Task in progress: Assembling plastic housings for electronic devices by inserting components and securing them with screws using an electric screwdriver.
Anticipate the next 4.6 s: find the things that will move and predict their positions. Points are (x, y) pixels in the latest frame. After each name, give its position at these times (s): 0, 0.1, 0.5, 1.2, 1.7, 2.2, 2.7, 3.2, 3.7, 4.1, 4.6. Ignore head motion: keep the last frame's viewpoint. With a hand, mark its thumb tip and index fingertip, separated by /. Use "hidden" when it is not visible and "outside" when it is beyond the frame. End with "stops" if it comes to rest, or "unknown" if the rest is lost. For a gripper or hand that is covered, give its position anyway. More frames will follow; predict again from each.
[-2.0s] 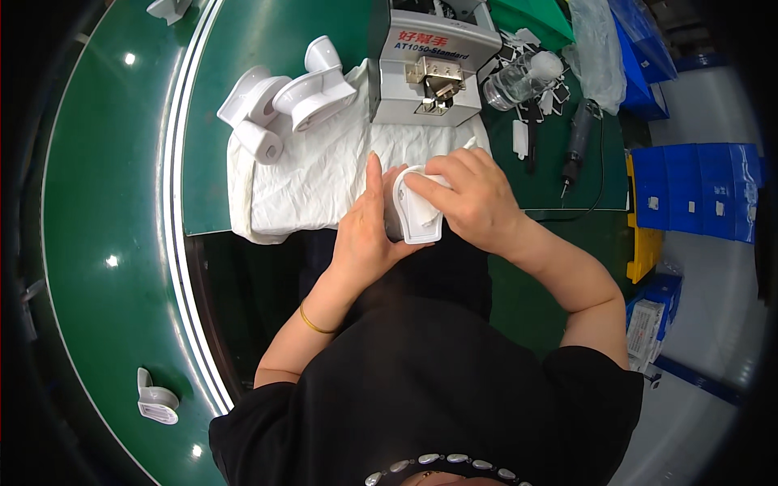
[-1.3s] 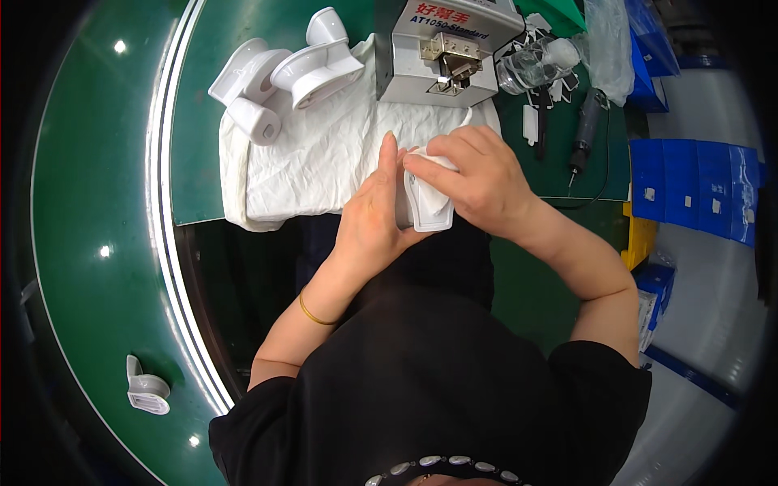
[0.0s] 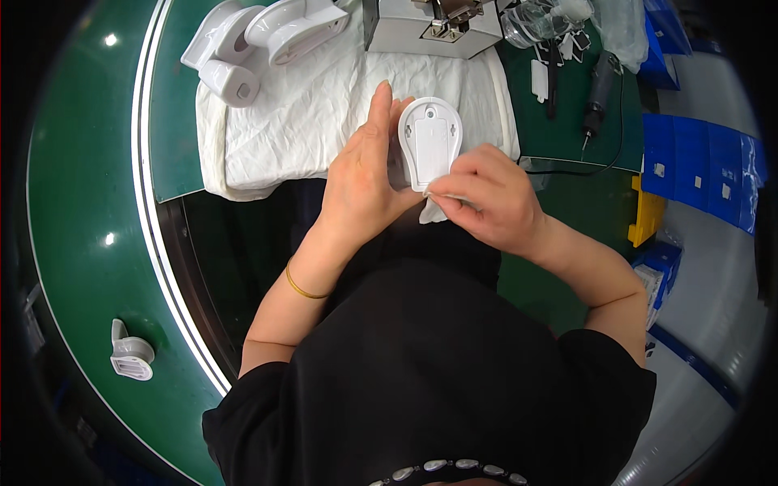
white plastic housing: (429, 142) (429, 141) (433, 138) (417, 148) (387, 117) (269, 99) (52, 164) hidden hidden hidden hidden
white plastic housing: (131, 354) (131, 354) (131, 354) (131, 354) (131, 354) (131, 354) (131, 354) (127, 371) (274, 271) (394, 120) (403, 134)
small white wiping cloth: (435, 209) (436, 210) (448, 208) (435, 175) (522, 55) stops
white plastic battery cover: hidden hidden hidden hidden hidden hidden hidden (556, 27) (577, 61) (564, 88) (469, 172)
left hand: (430, 174)/(382, 81) (430, 173)/(384, 79) (429, 173)/(385, 78) (415, 174)/(384, 81) (431, 173)/(330, 52) (246, 134)/(218, 95) (92, 171)/(66, 181) (129, 330)/(102, 298) (217, 229)/(187, 151) (390, 111)/(393, 94) (398, 114)/(405, 104)
right hand: (443, 195)/(440, 186) (440, 197)/(439, 185) (447, 192)/(448, 186) (422, 139)/(419, 129) (518, 77)/(535, 51) (387, 200)/(377, 107) (453, 145)/(450, 124) (551, 29)/(555, 36) (589, 64)/(593, 50) (540, 95)/(560, 72) (486, 161)/(485, 121)

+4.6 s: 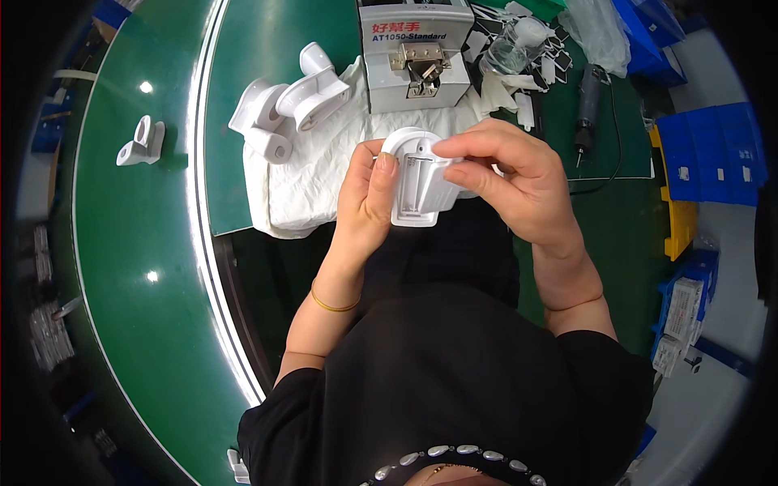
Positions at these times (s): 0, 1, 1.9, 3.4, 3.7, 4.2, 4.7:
white plastic housing: (413, 176) hidden (450, 181) (451, 192) (449, 192) (449, 191) (447, 185)
dark electric screwdriver: (587, 107) (587, 107) (587, 107) outside (543, 31) (536, 34) (530, 36)
white plastic battery cover: (439, 185) (430, 189) (461, 192) (452, 194) stops
right hand: (453, 176)/(441, 145) (445, 172)/(448, 152) (474, 162)/(473, 109) outside (482, 54)/outside (461, 72)/(476, 20) (457, 71)/(464, 34)

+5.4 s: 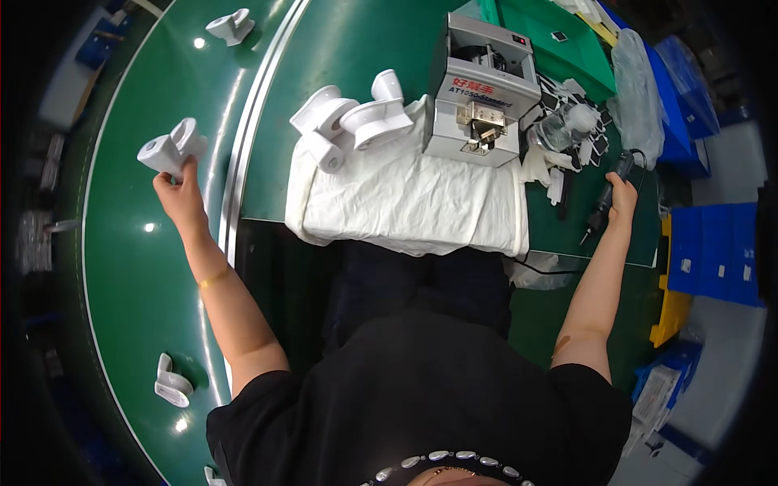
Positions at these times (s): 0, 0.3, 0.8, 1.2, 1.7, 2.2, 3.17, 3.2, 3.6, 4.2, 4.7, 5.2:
white plastic housing: (173, 149) (174, 167) (187, 148) stops
white plastic housing: (173, 383) (173, 383) (172, 368) (156, 302) (378, 185) (465, 235) (439, 244) (439, 244) (439, 258) (446, 268) (435, 259) (435, 259)
dark electric screwdriver: (610, 192) (607, 193) (610, 194) (613, 195) (613, 195) (613, 195) (613, 195) (613, 195) (613, 195) (615, 204) (597, 192) (484, 140)
white plastic battery cover: hidden hidden (584, 148) (574, 131) (636, 146) (505, 183) (442, 263) (441, 263) (435, 275) (444, 277) (435, 271) (433, 271)
left hand: (189, 156)/(175, 167) (195, 169)/(167, 177) (165, 352)/(152, 354) (157, 296)/(131, 281) (394, 219)/(358, 165) (463, 279)/(458, 195) (430, 284)/(452, 200) (428, 284)/(453, 202) (434, 266)/(455, 224) (442, 304)/(438, 221) (433, 292)/(448, 253) (428, 282)/(445, 258)
right hand: (608, 173)/(610, 176) (609, 170)/(614, 170) (588, 156)/(593, 153) (567, 124)/(577, 129) (624, 136)/(635, 135) (518, 188)/(503, 175) (454, 256)/(455, 222) (456, 254)/(456, 220) (442, 261)/(469, 193) (612, 186)/(636, 186) (600, 188)/(632, 146) (441, 113)/(485, 58)

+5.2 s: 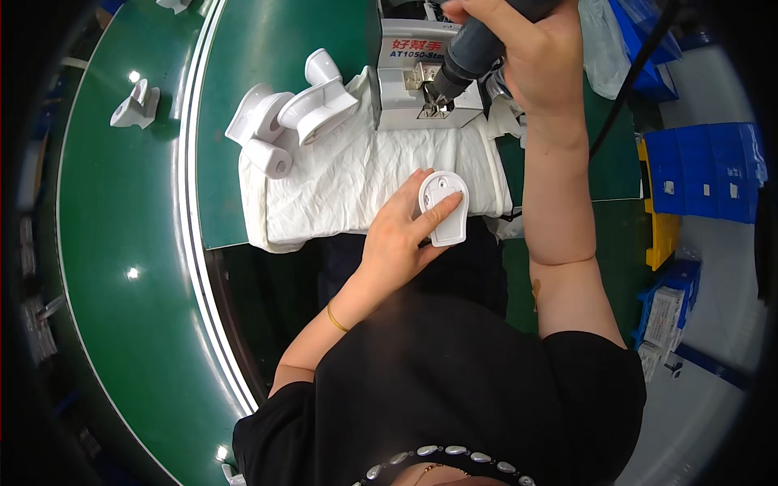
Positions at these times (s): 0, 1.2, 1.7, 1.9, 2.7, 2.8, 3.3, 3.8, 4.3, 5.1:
white plastic housing: (444, 209) (443, 204) (435, 200) (422, 198) (195, 188) (100, 169) (95, 181) stops
white plastic housing: (259, 129) (259, 129) (259, 129) (259, 129) (259, 129) (259, 129) (259, 129) (251, 132) (408, 180) (397, 181)
dark electric screwdriver: (498, 27) (557, 165) (641, 130) (616, 129) (596, 136) (605, 143) (626, 140) stops
white plastic battery cover: hidden hidden hidden hidden hidden hidden hidden (547, 72) (519, 89) (440, 142)
left hand: (442, 239)/(459, 198) (437, 240)/(456, 194) (425, 237)/(462, 230) (392, 224)/(412, 212) (249, 174)/(192, 141) (145, 154)/(109, 144) (217, 142)/(166, 90) (264, 161)/(251, 136) (341, 110)/(399, 115) (338, 173)/(342, 128)
right hand: outside (485, 147)/(517, 100) (620, 81)/(621, 75) (594, 103)/(602, 104) (592, 111)/(609, 113) (590, 104)/(603, 100) (550, 85)/(555, 86) (541, 74)/(545, 65) (445, 201)/(434, 140) (443, 152)/(439, 131)

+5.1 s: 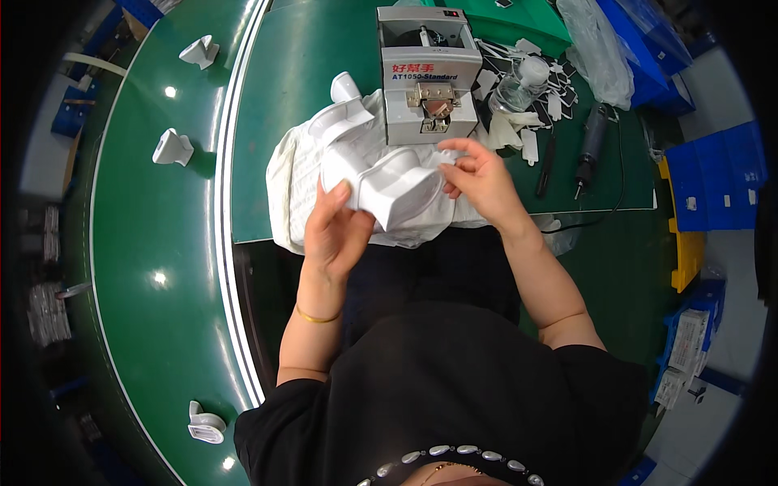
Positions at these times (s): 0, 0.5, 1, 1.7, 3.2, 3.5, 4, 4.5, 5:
white plastic housing: (383, 185) (355, 236) (455, 227) (456, 211) hidden (442, 214) (441, 213) (441, 213) (403, 202)
dark electric screwdriver: (591, 143) (591, 143) (591, 143) (590, 144) (444, 54) (426, 83) (378, 82) (393, 87) (592, 151)
white plastic battery cover: (440, 158) (409, 175) (447, 167) (487, 157) stops
left hand: (344, 181)/(351, 146) (330, 276)/(352, 226) (475, 274)/(447, 183) (464, 251)/(460, 207) unknown
right hand: (441, 167)/(440, 149) (426, 165)/(423, 154) (470, 166)/(472, 150) (582, 127)/(604, 133) (465, 113)/(477, 56) (469, 126)/(485, 68) (453, 138)/(466, 83) (447, 129)/(456, 80) (587, 125)/(592, 125)

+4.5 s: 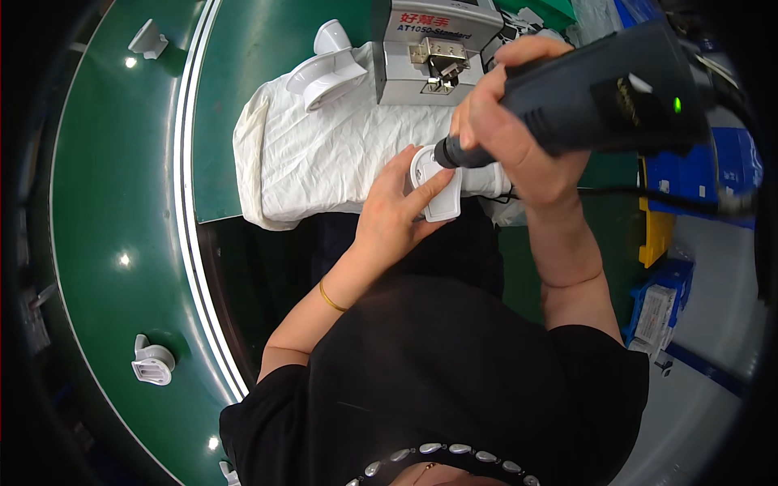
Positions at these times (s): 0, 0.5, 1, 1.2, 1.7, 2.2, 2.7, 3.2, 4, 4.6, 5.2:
white plastic housing: (435, 183) (405, 178) (101, 189) (107, 173) stops
white plastic housing: (153, 362) (153, 362) (153, 362) (153, 362) (160, 367) (175, 364) (395, 212) (417, 206) (432, 220) (431, 223) (426, 213)
dark electric screwdriver: (577, 103) (591, 133) (592, 128) (594, 129) (594, 129) (594, 129) (594, 129) (594, 129) (591, 134) (639, 140) (500, 113)
white plastic battery cover: (488, 126) (488, 126) (488, 126) (488, 126) (488, 130) (495, 130) (427, 250) (432, 241) (444, 239) (439, 245) (423, 244)
left hand: (437, 219)/(452, 173) (381, 196)/(395, 183) (135, 163)/(121, 180) (140, 216)/(109, 210) (166, 378)/(145, 366) (192, 351)/(145, 314) (432, 288)/(390, 151) (428, 239)/(417, 166) (445, 263)/(438, 189) (435, 261)/(449, 214) (425, 256)/(438, 215)
right hand: (483, 107)/(501, 51) (583, 103)/(588, 104) (590, 104)/(594, 105) (595, 104)/(606, 100) (503, 123)/(513, 111) (496, 124)/(502, 106) (440, 222)/(432, 188) (433, 206)/(437, 125) (589, 112)/(618, 112) (603, 88)/(635, 51) (438, 41)/outside

